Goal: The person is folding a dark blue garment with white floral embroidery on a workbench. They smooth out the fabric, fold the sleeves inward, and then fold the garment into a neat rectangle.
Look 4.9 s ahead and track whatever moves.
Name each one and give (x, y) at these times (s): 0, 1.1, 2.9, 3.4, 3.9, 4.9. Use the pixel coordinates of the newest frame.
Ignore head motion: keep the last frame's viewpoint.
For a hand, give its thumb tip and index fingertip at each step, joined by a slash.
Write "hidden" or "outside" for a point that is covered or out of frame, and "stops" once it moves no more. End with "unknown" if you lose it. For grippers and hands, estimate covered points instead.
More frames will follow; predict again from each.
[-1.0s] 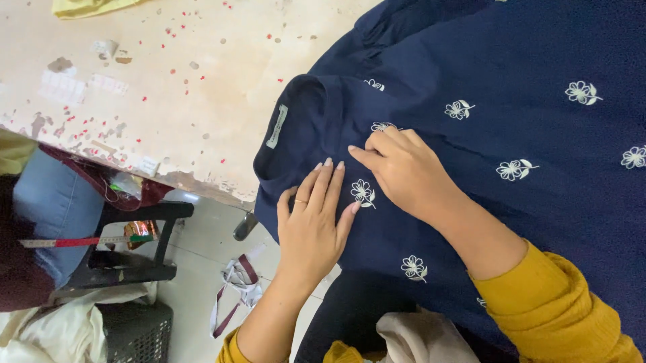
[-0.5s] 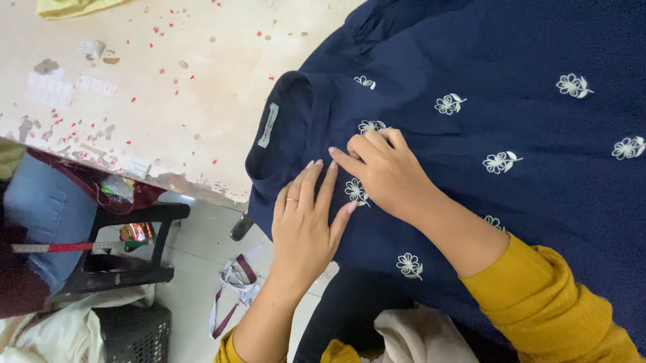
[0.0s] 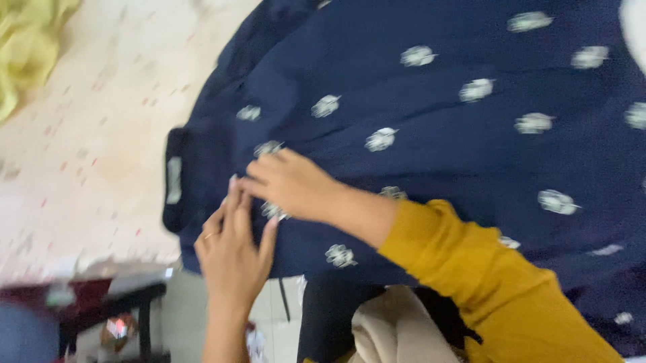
dark blue garment with white floral embroidery: (414, 146) (404, 154) (404, 162) (406, 158) (429, 187) (416, 163)
left hand: (276, 220)/(247, 194) (271, 178)/(242, 175) (227, 159)/(232, 164) (246, 158)/(247, 170) (341, 221)/(313, 166) (385, 215)/(365, 154)
right hand: (260, 191)/(247, 182) outside unknown

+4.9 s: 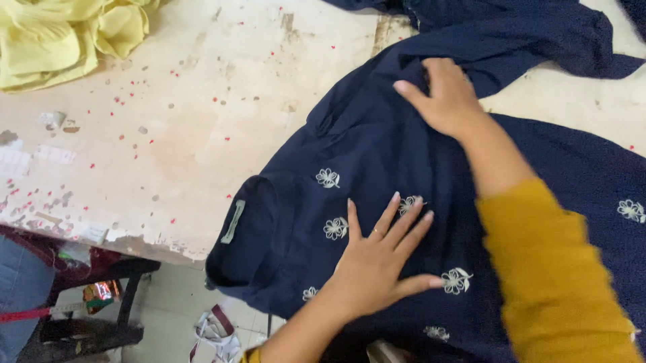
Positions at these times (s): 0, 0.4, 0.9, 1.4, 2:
left hand: (440, 283)/(433, 214) (356, 152)/(339, 104) (303, 91)/(284, 84) (295, 85)/(280, 91) (319, 114)/(293, 84)
right hand: (402, 84)/(423, 63) (419, 194)/(425, 152) (420, 151)/(423, 135) (426, 142)/(423, 114) (426, 141)/(423, 113)

